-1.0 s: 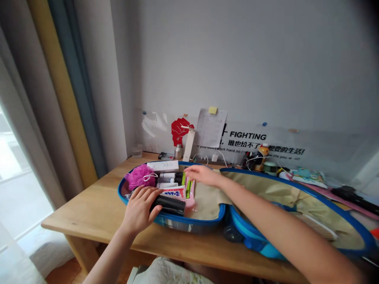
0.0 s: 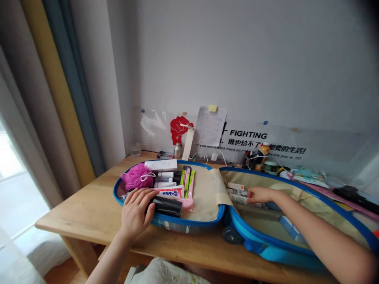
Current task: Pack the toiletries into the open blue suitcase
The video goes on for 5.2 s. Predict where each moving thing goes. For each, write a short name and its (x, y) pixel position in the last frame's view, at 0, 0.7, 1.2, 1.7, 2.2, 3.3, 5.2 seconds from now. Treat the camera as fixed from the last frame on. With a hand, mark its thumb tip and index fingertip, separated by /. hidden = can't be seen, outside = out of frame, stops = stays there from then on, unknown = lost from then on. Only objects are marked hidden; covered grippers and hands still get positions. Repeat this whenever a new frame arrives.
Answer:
white tube: (243, 200) (244, 199) (244, 199) (243, 196) (232, 162) (160, 183) (157, 183)
clear bottle with white cap: (238, 192) (238, 192) (238, 192) (238, 192) (238, 192) (238, 192) (240, 164)
right hand: (242, 201)/(250, 200) (242, 201)/(248, 199) (247, 206)/(251, 203) (241, 199)/(251, 200) (234, 161)/(235, 170) (167, 187)/(170, 180) (236, 163)/(236, 160)

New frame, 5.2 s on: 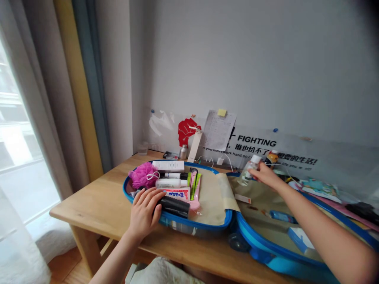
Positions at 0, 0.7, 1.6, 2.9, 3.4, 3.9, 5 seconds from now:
clear bottle with white cap: (249, 170) (177, 169) (172, 176) stops
small blue bottle: (281, 216) (281, 216) hidden hidden (170, 188) (164, 187) (170, 191)
right hand: (244, 169)/(244, 166) (177, 164)/(177, 165) (192, 168)/(193, 168) unknown

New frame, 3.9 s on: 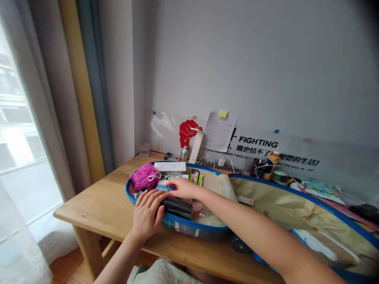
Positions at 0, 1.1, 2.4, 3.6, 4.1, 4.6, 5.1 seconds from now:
small blue bottle: (166, 189) (173, 192) stops
slim white and orange box: (246, 200) (246, 200) (246, 200) (244, 199) (238, 171) (194, 201) (194, 200)
right hand: (168, 195)/(163, 187) (167, 192)/(159, 186) (184, 201)/(178, 191) (239, 193)/(240, 191) (241, 179)/(237, 175) (201, 203)/(197, 203) (225, 174)/(227, 179)

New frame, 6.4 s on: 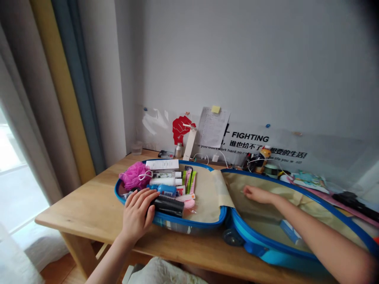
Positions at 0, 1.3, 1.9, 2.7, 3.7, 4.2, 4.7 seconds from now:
small hair clips: (245, 191) (190, 196) (195, 188) (193, 193) (195, 181) (194, 189) hidden
right hand: (238, 193)/(240, 194) (191, 200)/(187, 199) (190, 184)/(190, 185) (192, 194)/(186, 194) (197, 186)/(190, 175) (190, 185)/(187, 174) (191, 189)/(184, 186)

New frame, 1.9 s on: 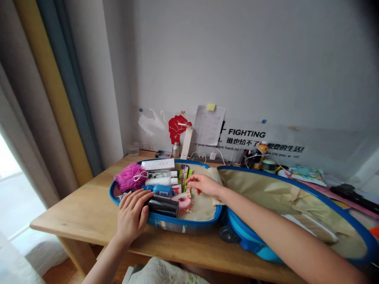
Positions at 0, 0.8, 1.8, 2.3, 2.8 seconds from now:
right hand: (185, 183)/(185, 184) (187, 193)/(182, 193) (192, 184)/(185, 173) (185, 184)/(182, 173) (186, 188)/(180, 185)

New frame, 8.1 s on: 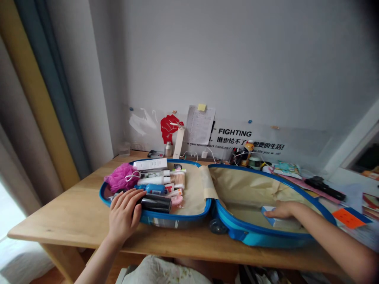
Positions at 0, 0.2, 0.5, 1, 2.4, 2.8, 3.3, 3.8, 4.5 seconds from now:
blue suitcase: (217, 201) (217, 201) (217, 201) (217, 201) (217, 201) (217, 201) (214, 201) (192, 196) (169, 193)
black cylindrical bottle: (153, 203) (153, 203) (153, 203) (153, 203) (153, 203) (153, 203) (135, 196) (107, 189) (80, 186)
white tube: (154, 181) (154, 181) (154, 181) (154, 181) (154, 181) (154, 181) (151, 180) (131, 176) (110, 173)
clear bottle with white cap: (155, 174) (155, 174) (155, 174) (155, 174) (155, 174) (155, 174) (152, 175) (135, 170) (114, 168)
small blue bottle: (153, 189) (153, 189) (153, 189) (153, 189) (153, 189) (153, 189) (149, 188) (129, 182) (106, 178)
blue and white box: (273, 215) (273, 216) (270, 203) (189, 173) (175, 172) (175, 172) (174, 172) (156, 169) (137, 166)
left hand: (139, 203)/(146, 193) (139, 202)/(146, 193) (139, 202)/(146, 193) (139, 202)/(146, 193) (139, 202)/(147, 192) (144, 201)/(150, 186) (178, 216)/(186, 208) (147, 207)/(157, 195) (124, 195)/(132, 188)
right hand: (264, 199)/(269, 200) (266, 200)/(268, 200) (266, 200)/(261, 188) (191, 186)/(185, 162) (185, 175)/(183, 158) (233, 210)/(228, 199) (226, 215)/(217, 212) (196, 212)/(190, 211) (164, 212)/(161, 200)

